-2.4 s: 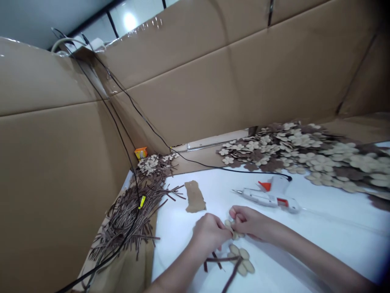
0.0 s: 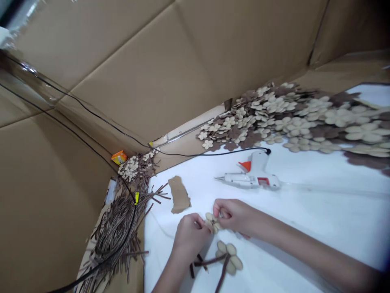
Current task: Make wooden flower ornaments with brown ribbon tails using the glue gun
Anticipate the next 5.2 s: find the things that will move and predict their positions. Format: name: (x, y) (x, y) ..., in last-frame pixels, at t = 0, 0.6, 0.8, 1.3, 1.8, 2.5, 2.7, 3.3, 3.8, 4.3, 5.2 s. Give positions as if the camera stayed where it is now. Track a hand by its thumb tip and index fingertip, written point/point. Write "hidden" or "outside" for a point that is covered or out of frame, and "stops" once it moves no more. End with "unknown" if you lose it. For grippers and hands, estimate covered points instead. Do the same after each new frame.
left hand: (211, 229)/(206, 231) (210, 228)/(204, 230) (210, 230)/(203, 231) (212, 227)/(203, 230) (213, 225)/(203, 230) (209, 227)/(204, 231) (209, 229)/(204, 231) (209, 228)/(205, 232) (211, 227)/(204, 230) (213, 225)/(205, 230) (213, 217)/(205, 230)
right hand: (222, 223)/(216, 218) (211, 220)/(214, 227) (213, 218)/(219, 230) (217, 219)/(219, 228) (219, 220)/(226, 230) (218, 220)/(225, 231) (217, 219)/(224, 230) (219, 210)/(217, 214) (215, 219)/(213, 207) (216, 218)/(214, 210) (218, 216)/(218, 214)

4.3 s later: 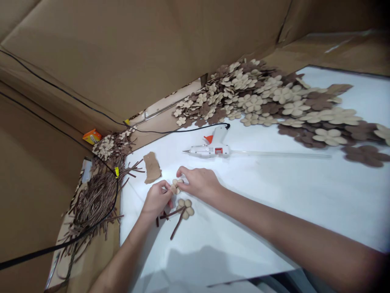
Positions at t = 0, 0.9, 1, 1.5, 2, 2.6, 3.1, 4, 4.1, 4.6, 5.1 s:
wooden flower with brown ribbon tails: (177, 186) (177, 186) (177, 185) (176, 186) (177, 187) (178, 186) (178, 186) (179, 187) (180, 187) (177, 187) (174, 195)
left hand: (177, 187)/(171, 192) (176, 180)/(170, 191) (176, 180)/(170, 192) (174, 179)/(170, 192) (176, 182)/(170, 193) (176, 184)/(171, 194) (175, 186)/(171, 195) (175, 184)/(172, 195) (174, 184)/(172, 195) (173, 183)/(174, 194) (165, 188)/(172, 198)
right hand: (180, 181)/(180, 176) (181, 180)/(182, 179) (181, 179)/(182, 179) (182, 179)/(182, 179) (180, 180)/(182, 180) (181, 183)/(182, 179) (177, 183)/(180, 179) (178, 177)/(180, 180) (179, 179)/(180, 181) (179, 181)/(181, 181) (174, 192)/(179, 192)

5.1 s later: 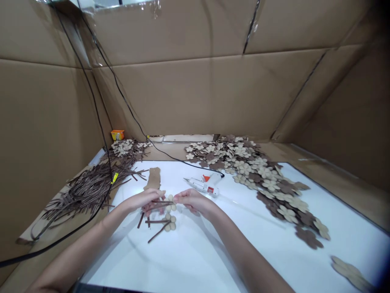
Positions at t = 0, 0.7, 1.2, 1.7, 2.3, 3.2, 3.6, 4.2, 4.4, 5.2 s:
wooden flower with brown ribbon tails: (170, 203) (162, 193) (163, 191) (159, 181) (165, 195) (171, 198) (171, 196) (165, 194) (161, 189) (156, 183)
wooden flower with brown ribbon tails: (169, 222) (169, 222) (169, 222) (169, 222) (171, 211) (173, 200) (171, 198) (164, 196) (161, 191) (157, 186)
left hand: (167, 194)/(166, 206) (165, 189)/(162, 193) (165, 187)/(163, 191) (160, 178)/(162, 181) (168, 195)/(169, 197) (172, 199)/(172, 200) (174, 196)/(172, 194) (170, 191)/(166, 194) (166, 186)/(163, 192) (155, 186)/(156, 177)
right hand: (173, 199)/(174, 203) (174, 189)/(173, 193) (176, 207)/(177, 209) (177, 221)/(174, 218) (173, 209)/(176, 211) (171, 191)/(177, 193) (173, 189)/(172, 192) (174, 186)/(173, 193) (173, 188)/(173, 194) (170, 190)/(170, 197)

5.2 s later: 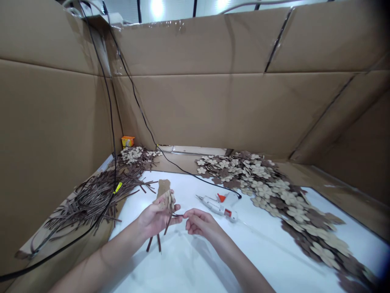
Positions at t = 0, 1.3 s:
wooden flower with brown ribbon tails: (171, 201) (158, 176)
wooden flower with brown ribbon tails: (171, 204) (159, 178)
left hand: (171, 206)/(171, 194) (161, 173)/(161, 173)
right hand: (186, 211)/(184, 218) (182, 221)/(178, 223)

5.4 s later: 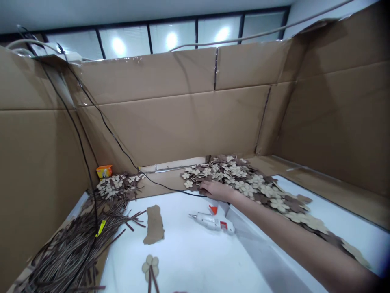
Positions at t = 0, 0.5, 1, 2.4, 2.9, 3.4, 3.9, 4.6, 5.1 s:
white and orange glue gun: (217, 221) (217, 221) (217, 221) (227, 263) (231, 277) (232, 279) (231, 278) (222, 257) (230, 235)
plain beige wooden flower: hidden (193, 192) (184, 265) stops
plain beige wooden flower: hidden (196, 192) (202, 268) stops
right hand: (202, 194)/(200, 190) (198, 192)/(190, 188) (195, 256)/(190, 231) (232, 251)/(215, 245) (239, 259)/(223, 258) (241, 261)/(225, 259) (240, 260)/(225, 259) (226, 251)/(222, 253) (231, 241)/(235, 242)

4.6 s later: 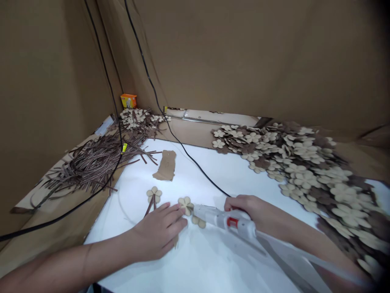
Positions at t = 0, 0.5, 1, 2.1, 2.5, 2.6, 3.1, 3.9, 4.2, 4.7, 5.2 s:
white and orange glue gun: (227, 220) (251, 211) (251, 241) (249, 244) (247, 238) (244, 234) (272, 188) (238, 191) stops
left hand: (176, 235)/(187, 223) (174, 234)/(186, 223) (188, 247)/(204, 228) (183, 243)/(203, 226) (183, 243)/(203, 226) (183, 243)/(203, 227) (187, 247)/(204, 232) (129, 242)/(142, 230) (180, 266)/(192, 248) (193, 255)/(206, 234) (192, 250)/(203, 229)
right hand: (237, 220)/(230, 219) (250, 217)/(253, 219) (257, 243)/(253, 239) (257, 242)/(251, 237) (256, 236)/(252, 233) (257, 231)/(255, 231) (289, 189)/(277, 180) (231, 203)/(216, 193) (204, 210)/(205, 211) (210, 208)/(209, 214) (205, 208)/(206, 215)

